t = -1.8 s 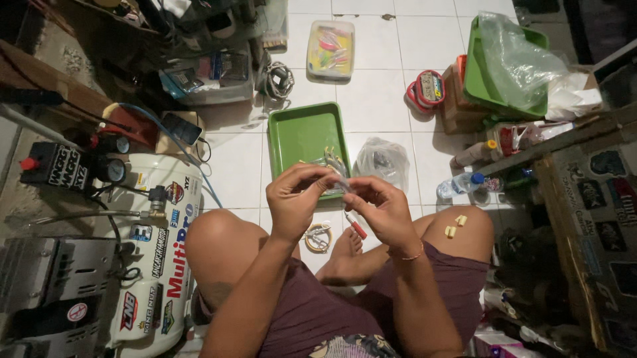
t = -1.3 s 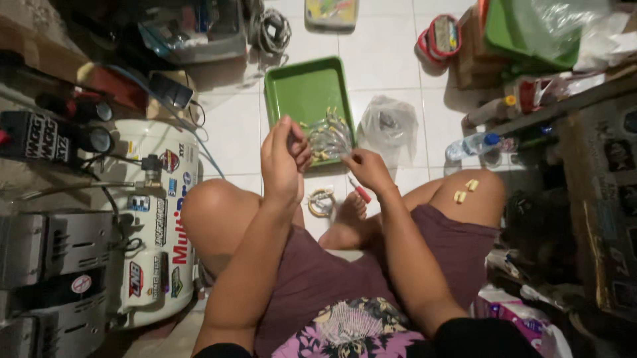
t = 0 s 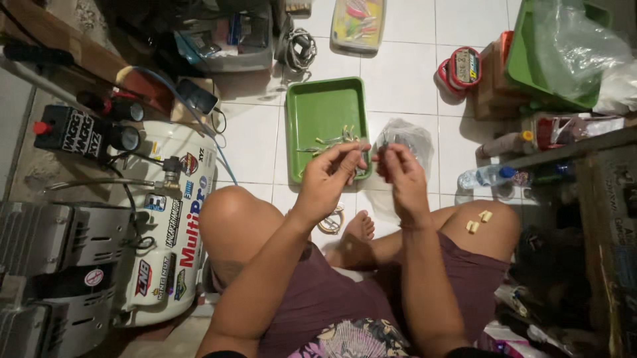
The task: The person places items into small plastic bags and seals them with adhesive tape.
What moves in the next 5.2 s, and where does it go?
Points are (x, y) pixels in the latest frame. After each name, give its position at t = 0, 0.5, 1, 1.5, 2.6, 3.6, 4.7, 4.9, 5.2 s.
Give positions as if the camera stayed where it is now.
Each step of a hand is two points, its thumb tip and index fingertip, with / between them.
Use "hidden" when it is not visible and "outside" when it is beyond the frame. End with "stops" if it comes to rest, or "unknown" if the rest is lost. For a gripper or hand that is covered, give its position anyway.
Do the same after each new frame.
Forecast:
silver soft fishing lure in a small plastic sleeve: (358, 159) (368, 165) (369, 166) (345, 167) (342, 164) (367, 186) (370, 204) stops
piece of yellowish adhesive tape: (486, 216) (486, 216) (486, 216) (486, 216) hidden (420, 175) (400, 180) stops
small red-handled tool: (380, 157) (383, 168) (383, 169) (358, 194) (373, 210) stops
left hand: (356, 154)/(364, 146) (367, 167)/(375, 164) (367, 169)/(378, 164) (363, 164)/(363, 163) (335, 145)/(350, 147) (363, 162)/(374, 170) (380, 185)/(387, 195) stops
right hand: (389, 153)/(382, 149) (385, 169)/(378, 150) (387, 170)/(377, 155) (355, 190)/(354, 184) (479, 211)/(503, 215) (412, 179)/(411, 173) (404, 173)/(401, 168) (399, 174)/(396, 170) (397, 173)/(394, 169)

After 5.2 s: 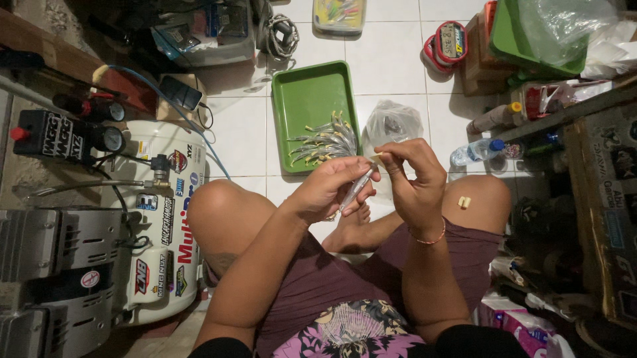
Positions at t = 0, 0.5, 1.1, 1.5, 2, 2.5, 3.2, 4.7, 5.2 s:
silver soft fishing lure in a small plastic sleeve: (357, 187) (357, 186) (355, 189) (353, 187) (353, 170) stops
piece of yellowish adhesive tape: (378, 157) (383, 156) (376, 157) (376, 154) (374, 149) (369, 145) (370, 150) (373, 147) (375, 149)
left hand: (368, 166)/(373, 176) (367, 165)/(374, 174) (367, 165)/(372, 176) (366, 165)/(371, 173) (368, 164)/(368, 155) (366, 161)/(363, 153) (374, 172)/(367, 160) stops
right hand: (382, 150)/(378, 146) (388, 151)/(385, 147) (380, 151)/(377, 148) (375, 153)/(382, 136) (403, 158)/(390, 130) (374, 154)/(374, 155) (379, 146)/(377, 149) (375, 153)/(374, 158) (377, 154)/(375, 157)

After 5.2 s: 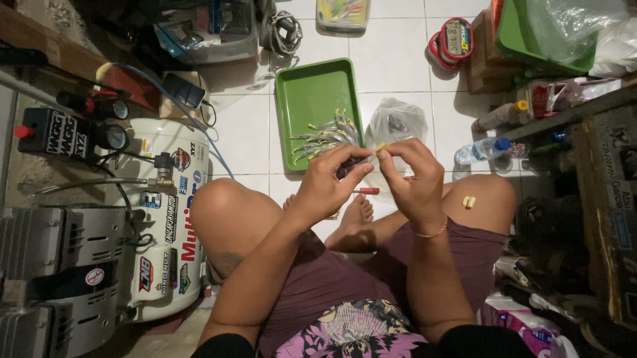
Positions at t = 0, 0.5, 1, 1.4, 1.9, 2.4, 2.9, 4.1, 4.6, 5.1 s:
silver soft fishing lure in a small plastic sleeve: (356, 166) (362, 170) (360, 170) (362, 186) (363, 188) (359, 171) (355, 180) (349, 147) hidden hidden
piece of yellowish adhesive tape: (380, 147) (393, 152) (388, 147) (391, 164) (387, 165) (363, 143) (351, 152) hidden hidden hidden
left hand: (371, 167)/(372, 156) (381, 172)/(383, 158) (374, 163)/(378, 154) (371, 167)/(384, 174) (372, 166)/(387, 175) (360, 147)/(370, 148) (346, 143)/(359, 151) (289, 121)/(295, 162) (310, 126)/(312, 168) (333, 140)/(322, 178)
right hand: (382, 151)/(380, 154) (384, 152)/(380, 144) (421, 130)/(388, 131) (394, 154)/(387, 162) (393, 159)/(389, 160) (386, 149)/(375, 154) (356, 178)/(348, 189) (355, 155)/(359, 148) (306, 163)/(306, 125) (358, 155)/(302, 141)

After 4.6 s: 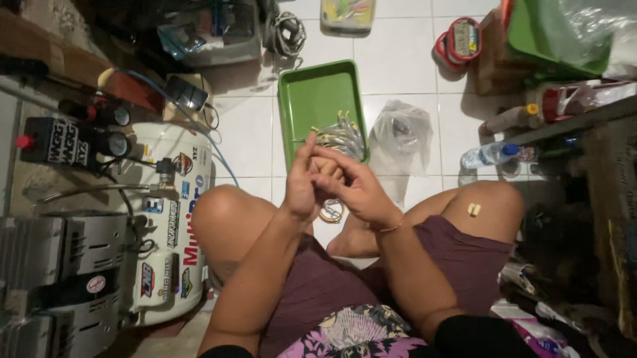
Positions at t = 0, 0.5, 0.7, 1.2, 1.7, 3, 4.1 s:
silver soft fishing lure in a small plastic sleeve: hidden hidden hidden hidden hidden (351, 145) (360, 185)
left hand: (311, 136)/(313, 178) (334, 151)/(323, 189) (352, 174)/(345, 217) (369, 167)/(366, 170) (364, 150)/(362, 146) (355, 152)/(362, 143) (357, 174)/(371, 170)
right hand: (306, 175)/(307, 136) (359, 170)/(303, 153) (341, 154)/(312, 188) (388, 143)/(387, 144) (388, 123)/(388, 120) (358, 159)/(354, 155) (443, 151)/(449, 151)

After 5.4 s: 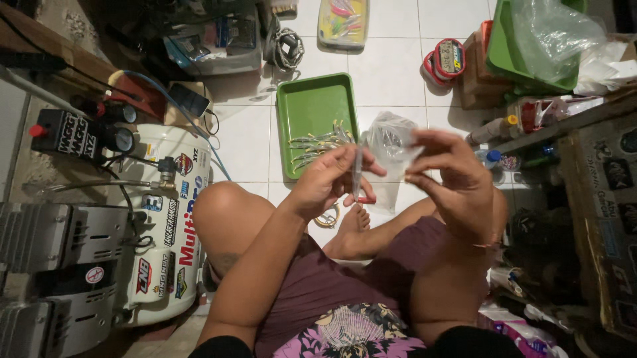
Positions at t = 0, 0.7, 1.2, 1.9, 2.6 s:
silver soft fishing lure in a small plastic sleeve: (357, 172) (363, 188) (364, 189) (360, 185) (359, 170)
piece of yellowish adhesive tape: (410, 177) (382, 157) (382, 159) (379, 153) (375, 147)
left hand: (350, 147)/(371, 158) (367, 165)/(379, 181) (369, 166)/(379, 184) (367, 166)/(375, 179) (369, 164)/(369, 153)
right hand: (405, 176)/(411, 166) (386, 154)/(389, 148) (385, 154)/(388, 150) (375, 153)/(388, 133) (402, 152)/(390, 144)

